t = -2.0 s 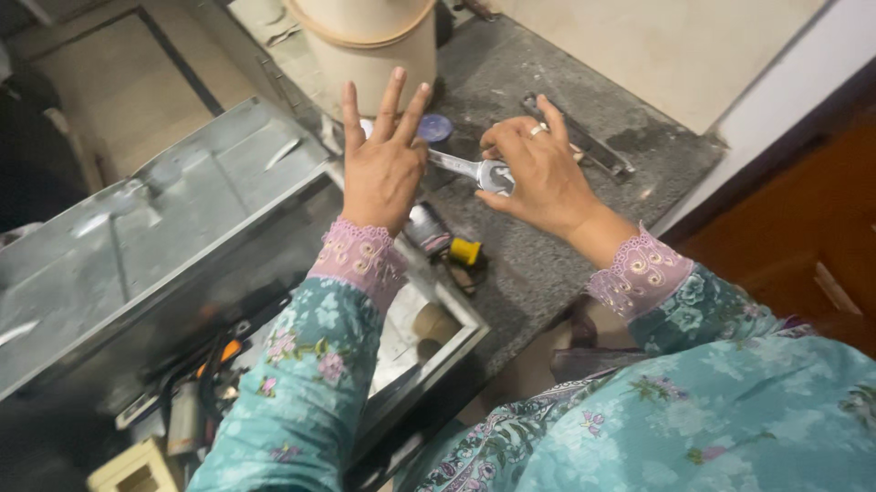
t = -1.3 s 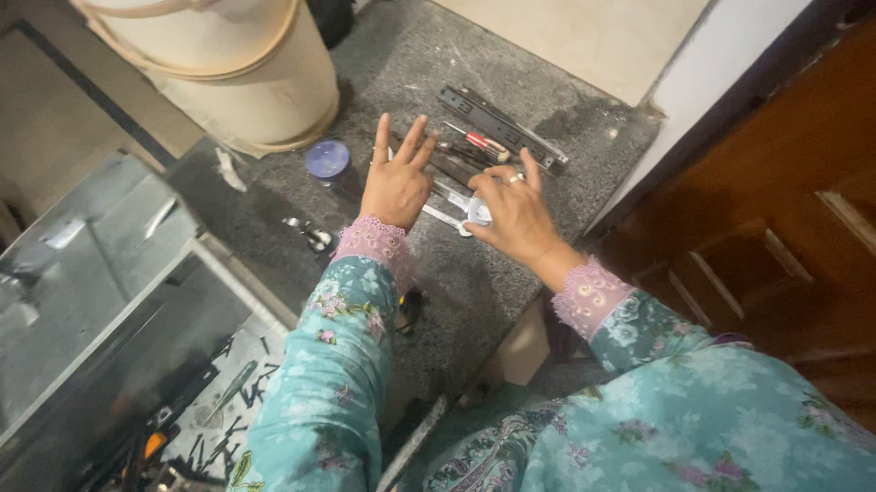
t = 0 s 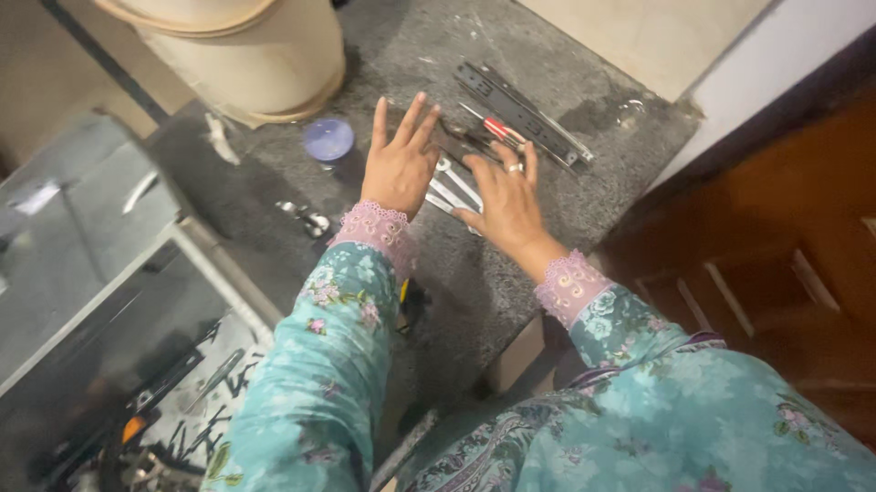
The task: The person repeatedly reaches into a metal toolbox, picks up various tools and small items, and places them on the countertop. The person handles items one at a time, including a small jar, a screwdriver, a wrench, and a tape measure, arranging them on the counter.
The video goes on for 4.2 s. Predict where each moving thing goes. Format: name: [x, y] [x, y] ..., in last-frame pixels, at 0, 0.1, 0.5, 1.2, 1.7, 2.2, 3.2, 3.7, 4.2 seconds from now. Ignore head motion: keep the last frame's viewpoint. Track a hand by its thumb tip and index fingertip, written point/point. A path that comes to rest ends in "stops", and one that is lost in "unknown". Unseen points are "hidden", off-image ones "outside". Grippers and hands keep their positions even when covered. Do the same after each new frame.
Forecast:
silver open-end wrench: [456, 180] [473, 190] stops
rusty brown flat metal tool: hidden hidden hidden [181, 491] [181, 491] [180, 482] outside outside outside
left hand: [434, 161]/[430, 156] [418, 165]/[417, 155] [292, 283]/[269, 236] outside outside outside outside outside outside
right hand: [458, 216]/[468, 158] [440, 214]/[447, 154] [310, 269]/[280, 203] [17, 482]/outside [140, 485]/[82, 469] [216, 488]/[181, 460] [111, 472]/[70, 460] outside outside

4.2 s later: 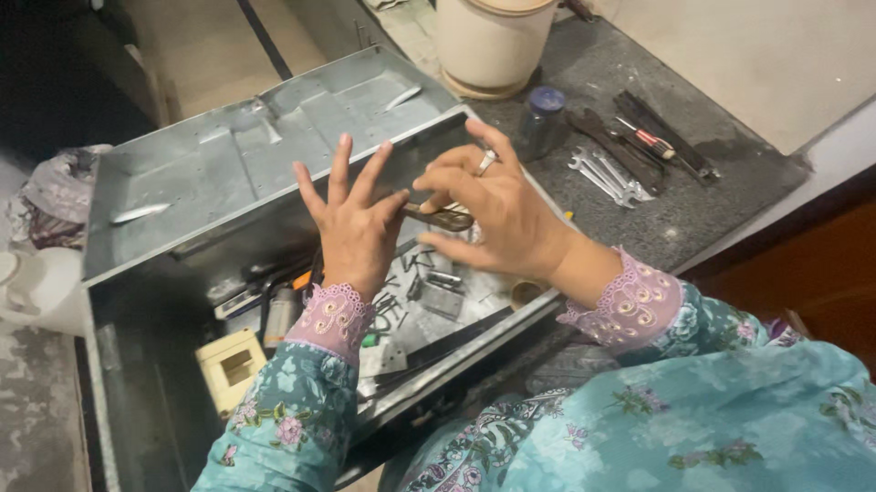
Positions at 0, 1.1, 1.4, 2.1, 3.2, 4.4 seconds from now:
rusty brown flat metal tool: [438, 217] [637, 173] [639, 182] [661, 161] [629, 159] hidden
left hand: [402, 216]/[406, 206] [631, 147]/[631, 136] [641, 158]/[636, 148] [664, 131]/[658, 133] [637, 124]/[632, 124] [589, 125]/[583, 79]
right hand: [426, 238]/[425, 187] [666, 194]/[682, 143] [657, 197]/[679, 159] [684, 167]/[702, 141] [655, 150]/[669, 113] [592, 132]/[611, 66]

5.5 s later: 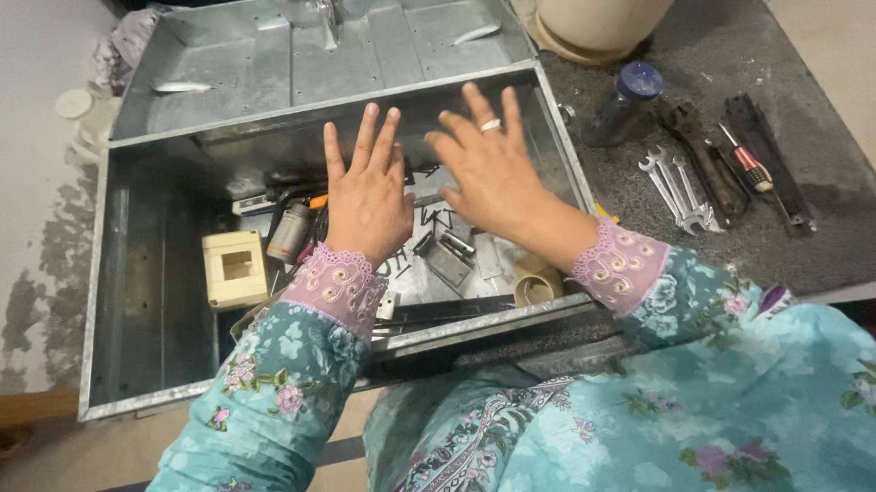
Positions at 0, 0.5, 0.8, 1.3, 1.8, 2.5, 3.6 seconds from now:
flat rectangular reflective plate: [448, 268] [448, 268] [448, 268] [448, 268] [448, 268] [434, 247] [573, 105]
left hand: [406, 197]/[391, 147] [322, 197]/[320, 161] [313, 211]/[315, 175] [312, 209]/[314, 177] [302, 210]/[299, 176] [312, 219]/[316, 202] [513, 121]/[512, 116]
right hand: [444, 194]/[430, 136] [402, 235]/[389, 231] [374, 256]/[358, 250] [380, 262]/[366, 256] [362, 270]/[341, 246] [393, 213]/[371, 206] [651, 90]/[671, 64]

